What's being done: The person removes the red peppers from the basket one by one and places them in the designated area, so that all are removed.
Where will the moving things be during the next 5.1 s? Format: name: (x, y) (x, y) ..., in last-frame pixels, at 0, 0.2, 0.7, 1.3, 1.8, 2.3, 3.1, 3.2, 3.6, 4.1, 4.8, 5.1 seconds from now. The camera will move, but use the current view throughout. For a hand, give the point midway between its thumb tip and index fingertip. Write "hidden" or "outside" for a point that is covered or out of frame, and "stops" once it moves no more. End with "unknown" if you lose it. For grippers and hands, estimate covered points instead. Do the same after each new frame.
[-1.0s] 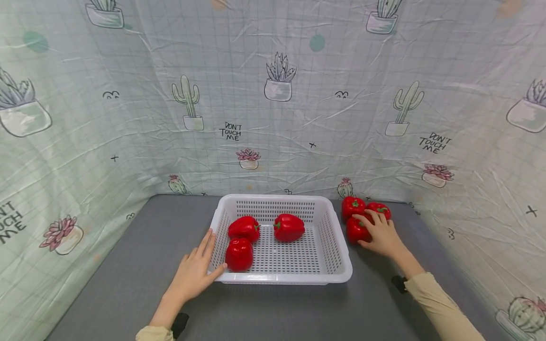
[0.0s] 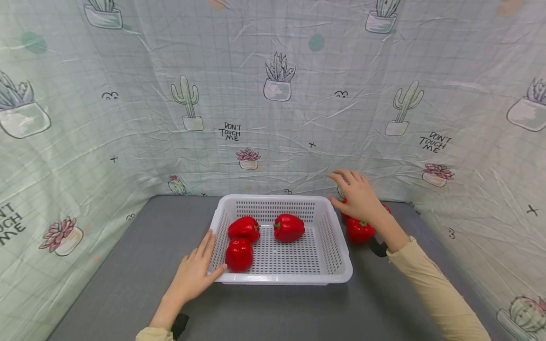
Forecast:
red bell pepper: (289, 227) (289, 227) (289, 227) (289, 227) (288, 229) (292, 231) (293, 232) (293, 231) (292, 227) (292, 224) (303, 222) (312, 222)
right hand: (327, 188) (313, 187) (288, 197) (278, 215) (280, 226) (283, 230) (284, 233) (284, 233) (283, 227) (284, 226) (297, 224) (306, 225)

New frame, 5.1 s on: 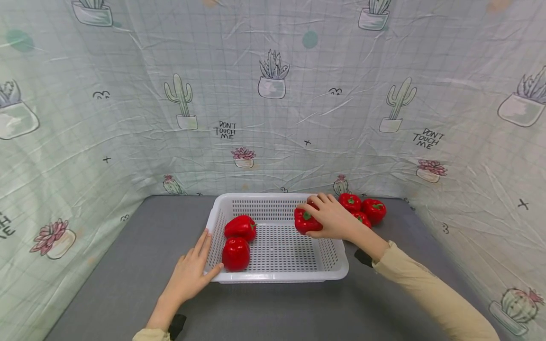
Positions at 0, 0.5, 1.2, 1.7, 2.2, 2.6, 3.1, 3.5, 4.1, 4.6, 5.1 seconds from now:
red bell pepper: (308, 220) (324, 222) (350, 224) (371, 223) (384, 219) (388, 218) (385, 224) (384, 226) stops
right hand: (302, 223) (317, 225) (345, 227) (363, 226) (379, 222) (385, 218) (383, 224) (382, 226) (380, 227) stops

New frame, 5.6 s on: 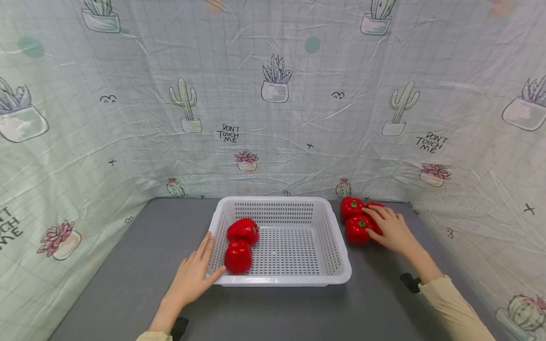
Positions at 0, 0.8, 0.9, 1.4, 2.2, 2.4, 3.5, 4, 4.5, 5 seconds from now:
red bell pepper: (238, 257) (238, 257) (238, 257) (238, 257) (238, 257) (238, 257) (238, 257) (242, 257) (250, 256) (254, 255)
right hand: (364, 221) (326, 222) (320, 220) (299, 221) (265, 225) (260, 227) (240, 266) (242, 265) (247, 262) (250, 262)

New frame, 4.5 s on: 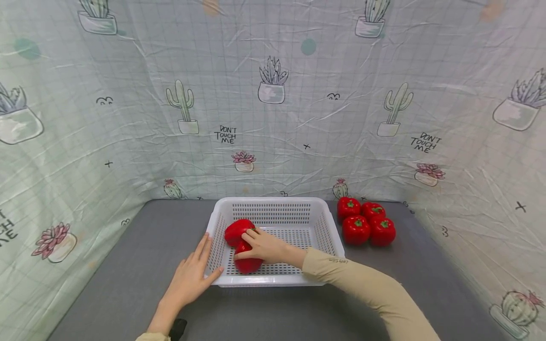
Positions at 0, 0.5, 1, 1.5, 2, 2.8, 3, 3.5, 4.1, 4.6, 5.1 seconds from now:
red bell pepper: (247, 257) (252, 255) (258, 254) (264, 246) (271, 240) (297, 230) (304, 231) (319, 230) (334, 232) (352, 236) (362, 244)
right hand: (245, 262) (248, 263) (253, 262) (259, 256) (266, 250) (291, 241) (297, 240) (314, 235) (331, 235) (347, 239) (358, 246)

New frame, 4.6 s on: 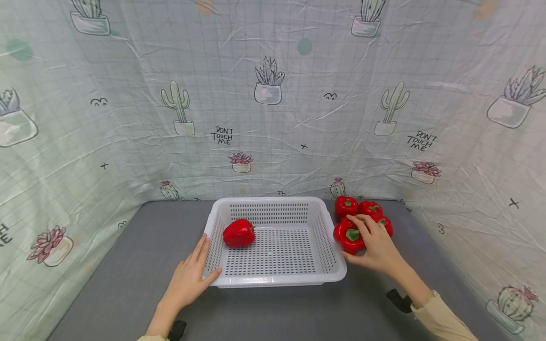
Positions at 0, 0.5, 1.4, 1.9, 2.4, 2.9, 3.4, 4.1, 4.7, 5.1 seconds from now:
red bell pepper: (350, 235) (360, 243) (360, 250) stops
right hand: (345, 238) (355, 245) (356, 252) (354, 253) (354, 252) (355, 252) (352, 245) (317, 215) (268, 219) (254, 224)

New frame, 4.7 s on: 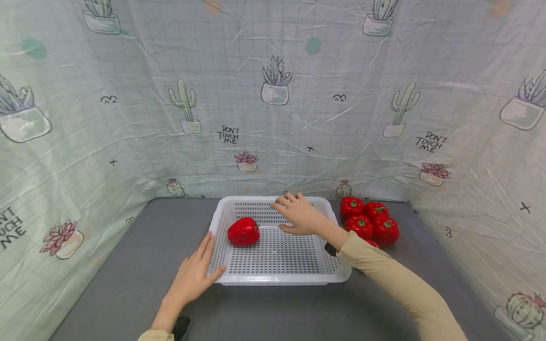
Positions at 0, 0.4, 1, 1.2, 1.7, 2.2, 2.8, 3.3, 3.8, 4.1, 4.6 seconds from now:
red bell pepper: (243, 232) (243, 232) (243, 232) (243, 232) (245, 234) (247, 238) (253, 237) (261, 234) (274, 230) (285, 231) (304, 237)
right hand: (273, 218) (258, 223) (246, 232) (245, 236) (245, 238) (246, 242) (250, 242) (257, 240) (270, 237) (280, 239) (301, 245)

